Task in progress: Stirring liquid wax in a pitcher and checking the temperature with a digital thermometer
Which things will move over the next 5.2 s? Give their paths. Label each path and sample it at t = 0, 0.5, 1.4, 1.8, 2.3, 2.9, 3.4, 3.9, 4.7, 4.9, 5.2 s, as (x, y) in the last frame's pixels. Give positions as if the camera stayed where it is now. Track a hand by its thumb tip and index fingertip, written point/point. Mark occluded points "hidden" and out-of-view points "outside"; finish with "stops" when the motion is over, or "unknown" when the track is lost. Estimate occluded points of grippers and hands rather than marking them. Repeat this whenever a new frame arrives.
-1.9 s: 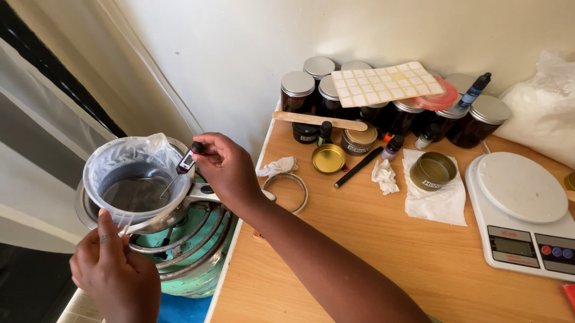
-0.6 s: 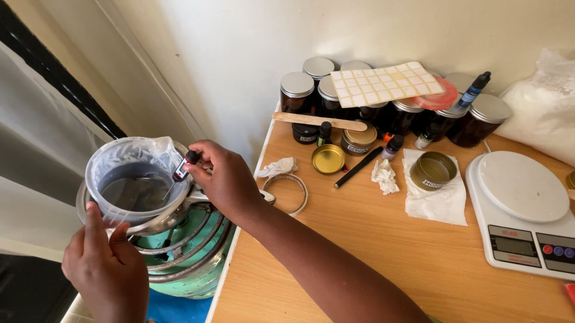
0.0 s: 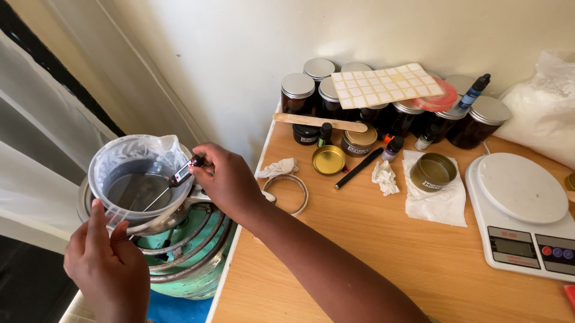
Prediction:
black digital probe thermometer: (182, 175) (179, 179) (178, 183) (178, 183) (179, 182) (178, 183) (178, 183) (179, 183) (181, 184) (176, 185) (174, 186)
left hand: (110, 235)/(100, 203) (112, 231)/(95, 212) (108, 251)/(67, 232) (136, 283)/(126, 277) (160, 264)/(154, 276) (161, 266)/(156, 258) (165, 262)/(159, 273) (165, 256)/(162, 265) (105, 261)/(84, 261) (129, 247)/(78, 236) (133, 232)/(104, 228)
right hand: (190, 170)/(193, 152) (186, 177)/(191, 163) (182, 181)/(187, 166) (183, 180)/(186, 170) (182, 181)/(187, 163) stops

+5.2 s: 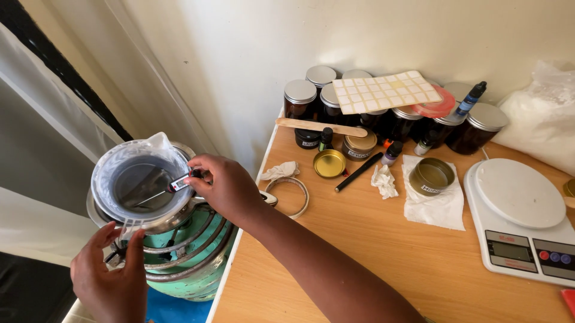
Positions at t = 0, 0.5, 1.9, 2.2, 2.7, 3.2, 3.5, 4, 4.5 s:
black digital probe thermometer: (181, 183) (178, 194) (423, 226) (423, 226) (423, 226) (423, 226) (423, 226) (423, 226) (434, 233)
clear plastic pitcher: (142, 182) (145, 179) (125, 176) (156, 172) (335, 171) (377, 207) (380, 215) (409, 213) (397, 208)
steel saucepan: (146, 204) (146, 204) (152, 196) (192, 189) (357, 200) (376, 233) (378, 241) (401, 251) (401, 251)
left hand: (139, 230)/(112, 225) (148, 230)/(117, 219) (97, 229)/(80, 219) (108, 228)/(97, 215) (275, 185)/(269, 170) (319, 211)/(320, 191) (320, 214)/(323, 194) (354, 211)/(361, 183) (346, 216)/(347, 187)
right hand: (186, 182)/(189, 164) (194, 162)/(193, 164) (214, 241)/(219, 213) (270, 253)/(269, 245) (460, 293)/(444, 286) outside/(453, 298) outside/(466, 314) (483, 273)/(492, 242) (449, 235)/(453, 207)

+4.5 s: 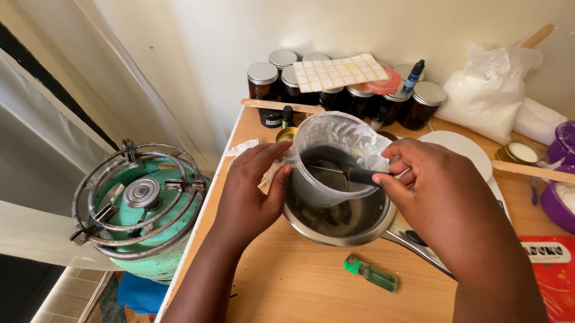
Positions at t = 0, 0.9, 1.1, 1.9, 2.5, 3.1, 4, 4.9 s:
black digital probe thermometer: (363, 176) (392, 158) (390, 159) (411, 163) (411, 149) (400, 150) (384, 156) (385, 156)
clear plastic pitcher: (335, 159) (346, 166) (347, 167) (328, 174) (344, 170) (350, 174) (340, 171) (344, 186)
left hand: (289, 166)/(292, 142) (296, 174)/(303, 146) (299, 176)/(304, 149) (277, 185)/(280, 156) (293, 180)/(296, 153) (298, 181)/(306, 153) (290, 182)/(298, 152) (291, 192)/(306, 160)
right hand: (379, 180)/(384, 158) (398, 167)/(391, 150) (391, 168)/(385, 153) (417, 174)/(403, 158) (402, 160)/(398, 143) (397, 160)/(392, 135) (382, 153)/(371, 135) (382, 153)/(371, 131)

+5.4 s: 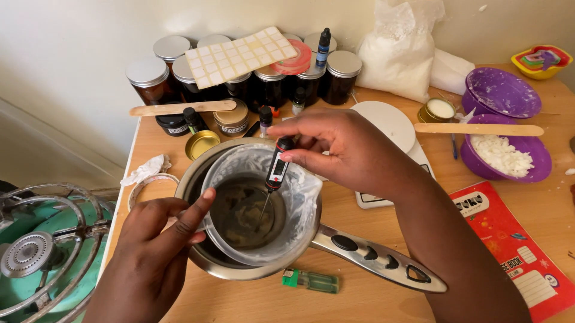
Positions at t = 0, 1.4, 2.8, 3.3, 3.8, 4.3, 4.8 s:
clear plastic pitcher: (258, 205) (253, 192) (248, 190) (249, 192) stops
left hand: (190, 233)/(209, 193) (197, 222)/(205, 183) (191, 223)/(197, 179) (193, 223)/(199, 180) stops
right hand: (285, 158)/(266, 132) (286, 156)/(275, 135) (288, 157)/(275, 134) (287, 157)/(276, 136) (288, 150)/(278, 129) (287, 154)/(276, 134) (287, 154)/(276, 134)

